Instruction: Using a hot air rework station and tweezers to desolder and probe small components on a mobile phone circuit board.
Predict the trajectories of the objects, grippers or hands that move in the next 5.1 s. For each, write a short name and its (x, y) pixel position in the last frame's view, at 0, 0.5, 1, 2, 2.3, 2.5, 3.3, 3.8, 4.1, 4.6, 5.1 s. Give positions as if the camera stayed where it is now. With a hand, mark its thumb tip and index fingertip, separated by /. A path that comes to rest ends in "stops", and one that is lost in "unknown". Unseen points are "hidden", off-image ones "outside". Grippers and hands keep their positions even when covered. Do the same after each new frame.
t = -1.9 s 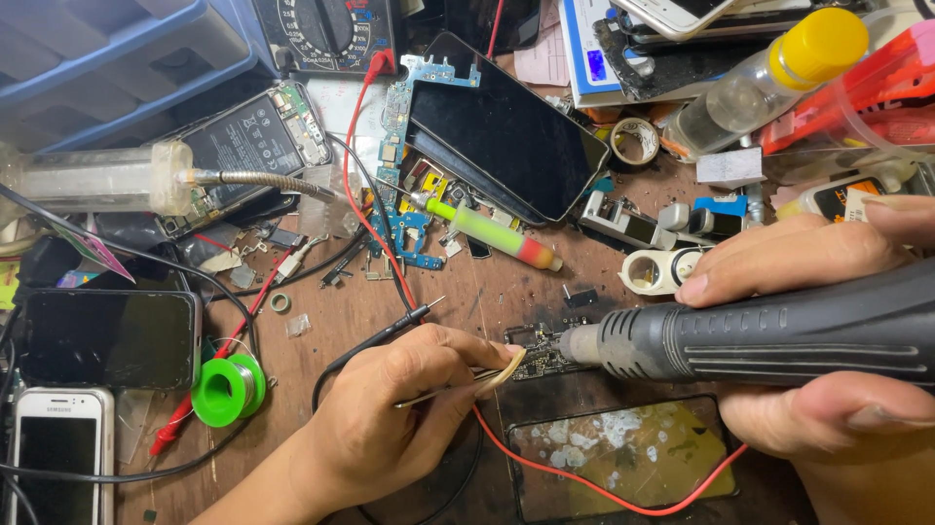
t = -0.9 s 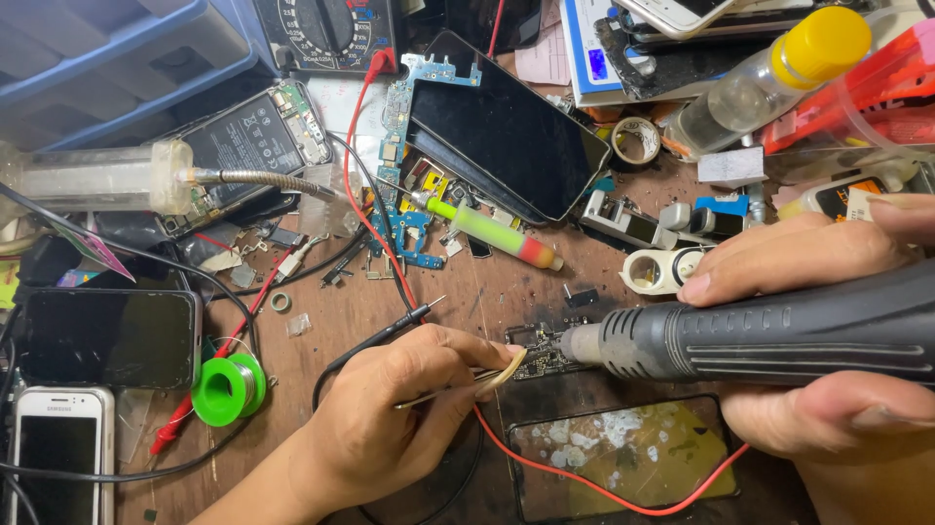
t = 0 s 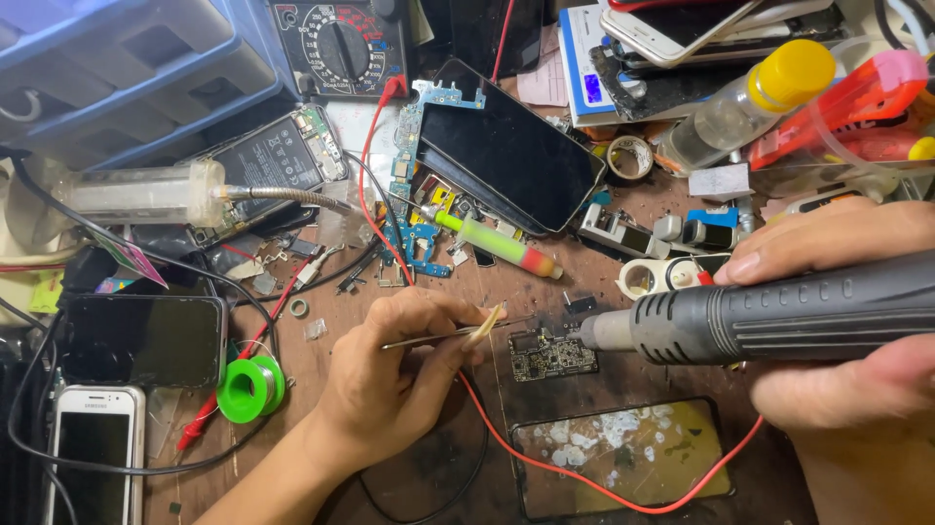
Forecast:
black hot air gun handpiece: (777, 315) (772, 316) (786, 314) (778, 319) (771, 321) (767, 324) (757, 324) stops
metal tweezers: (454, 334) (458, 330) (457, 329) (451, 354) (469, 374) stops
left hand: (459, 338)/(446, 323) (460, 337)/(447, 323) (459, 338)/(443, 326) (473, 361)/(437, 344) (486, 385)/(474, 370) (485, 381)/(477, 367) (483, 381)/(470, 376) (480, 378)/(476, 377) (479, 376)/(479, 375) (479, 376)/(486, 373) (482, 375)/(501, 358)
right hand: outside/(760, 276) (929, 365)/(753, 279) (922, 364)/(750, 278) (901, 367)/(730, 277) (868, 369)/(704, 277) (833, 368)/(697, 284) (823, 372)/(689, 278) (838, 379)/(695, 282) (835, 383)/(696, 283) (835, 380)/(697, 282) (834, 380)/(699, 291)

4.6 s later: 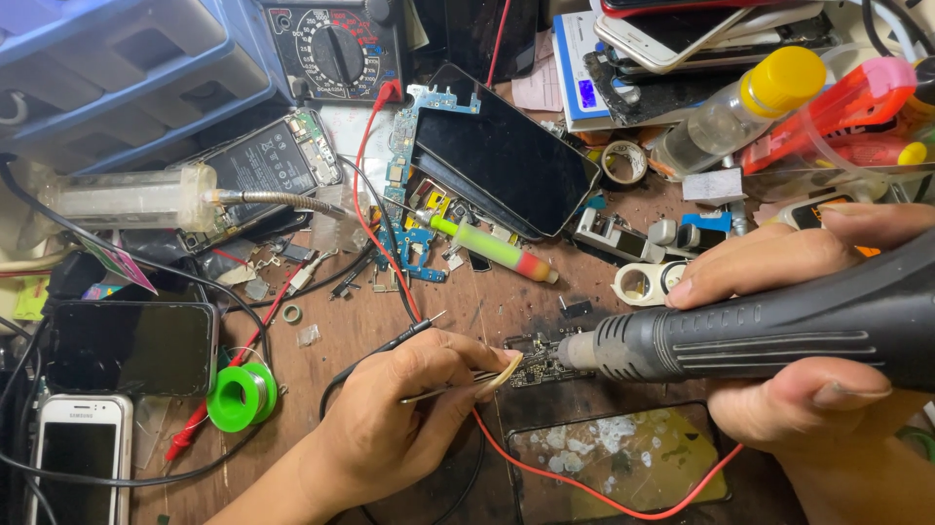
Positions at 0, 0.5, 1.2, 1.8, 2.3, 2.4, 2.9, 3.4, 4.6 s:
left hand: (476, 384)/(482, 381) (479, 383)/(498, 366) (477, 386)/(498, 366) (479, 386)/(495, 370) (480, 386)/(492, 371) (476, 384)/(485, 375) (479, 386)/(484, 381) (479, 387)/(483, 386) (481, 389)/(497, 373)
right hand: (839, 390)/(695, 288) (838, 389)/(697, 297) (844, 393)/(697, 287) (835, 385)/(701, 285) (859, 395)/(711, 287) (858, 391)/(703, 284) (851, 390)/(698, 281) (857, 396)/(701, 286) (844, 397)/(697, 277)

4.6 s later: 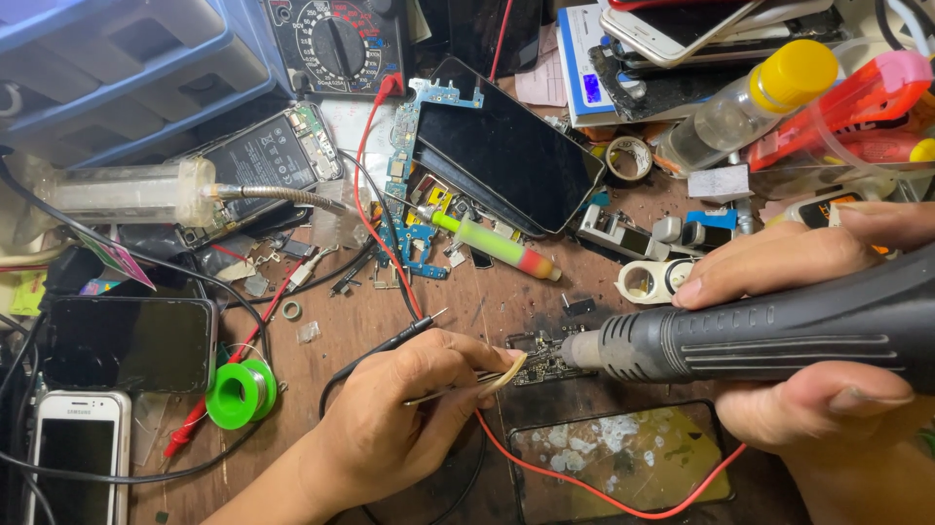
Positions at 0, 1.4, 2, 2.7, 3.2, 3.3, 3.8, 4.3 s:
black hot air gun handpiece: (760, 334) (759, 335) (756, 334) (780, 325) (783, 322) (782, 323) (767, 333) (759, 338)
metal tweezers: (475, 381) (478, 383) (478, 390) (458, 361) (453, 343) (452, 342) (449, 368) (475, 392)
left hand: (483, 387)/(500, 371) (482, 387)/(480, 384) (478, 392)/(496, 381) (465, 367)/(453, 364) (452, 348)/(439, 336) (454, 348)/(442, 336) (473, 380)/(448, 353) (480, 397)/(480, 396)
right hand: (859, 399)/(703, 276) (864, 403)/(707, 289) (858, 407)/(712, 286) outside/(770, 278) outside/(773, 273) outside/(771, 276) (916, 413)/(751, 297) (853, 407)/(729, 293)

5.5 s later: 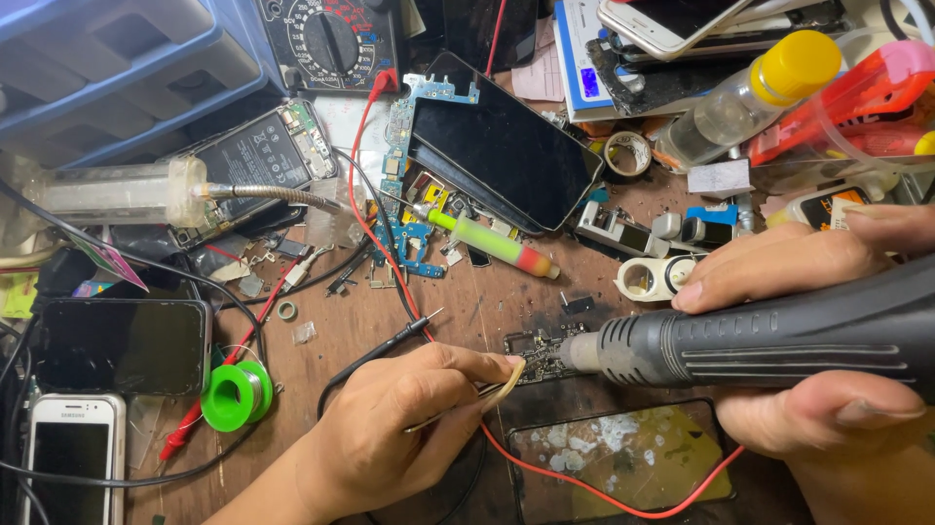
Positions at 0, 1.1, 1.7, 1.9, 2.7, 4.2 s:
metal tweezers: (475, 395) (475, 395) (475, 395) (474, 395) (476, 394) (455, 360)
left hand: (483, 401)/(476, 395) (480, 400)/(476, 396) (480, 400)/(475, 397) (478, 401)/(473, 398) (478, 400)/(481, 394) (459, 370)/(452, 358)
right hand: (881, 415)/(732, 288) (871, 417)/(723, 293) (861, 416)/(715, 295) (864, 415)/(709, 294) (850, 414)/(720, 297) outside/(746, 293)

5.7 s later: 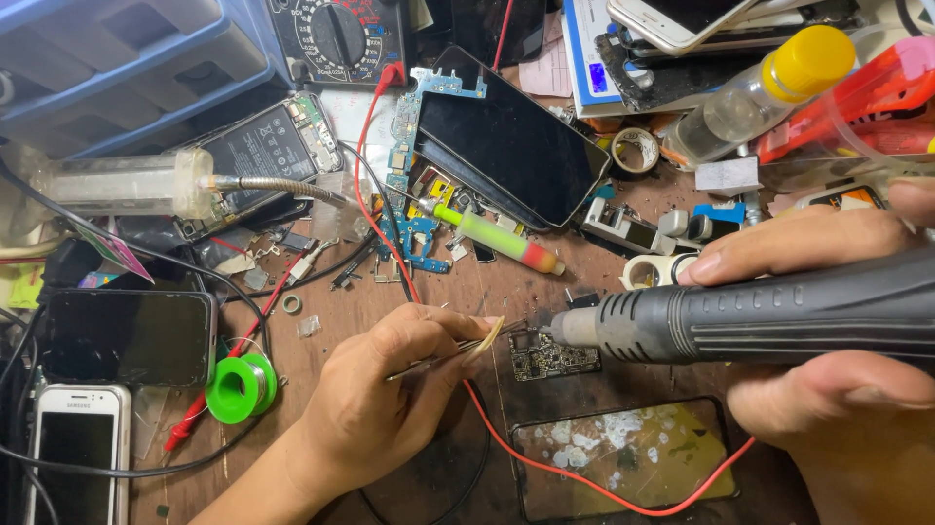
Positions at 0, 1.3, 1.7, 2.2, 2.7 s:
black hot air gun handpiece: (760, 316) (766, 317) (773, 321) (802, 337) (808, 341)
metal tweezers: (457, 350) (454, 348) (439, 347) (434, 356) (456, 404)
left hand: (466, 361)/(447, 351) (460, 355)/(451, 350) (454, 352)/(428, 344) (463, 357)/(418, 346) (491, 408)/(459, 401)
right hand: (855, 366)/(712, 286) (900, 396)/(730, 277) (915, 392)/(743, 271) (814, 407)/(797, 275) (783, 351)/(814, 291)

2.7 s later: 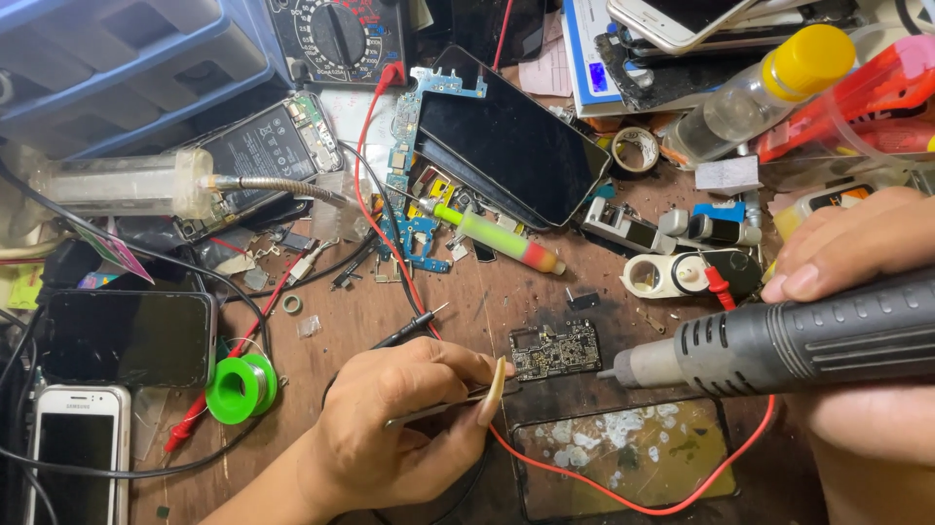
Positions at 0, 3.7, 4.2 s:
metal tweezers: (454, 403) (434, 408) (432, 383)
left hand: (490, 406)/(458, 399) (480, 401)/(445, 387) (462, 379)/(419, 374)
right hand: (781, 349)/(812, 290) outside (698, 470)/(731, 419)

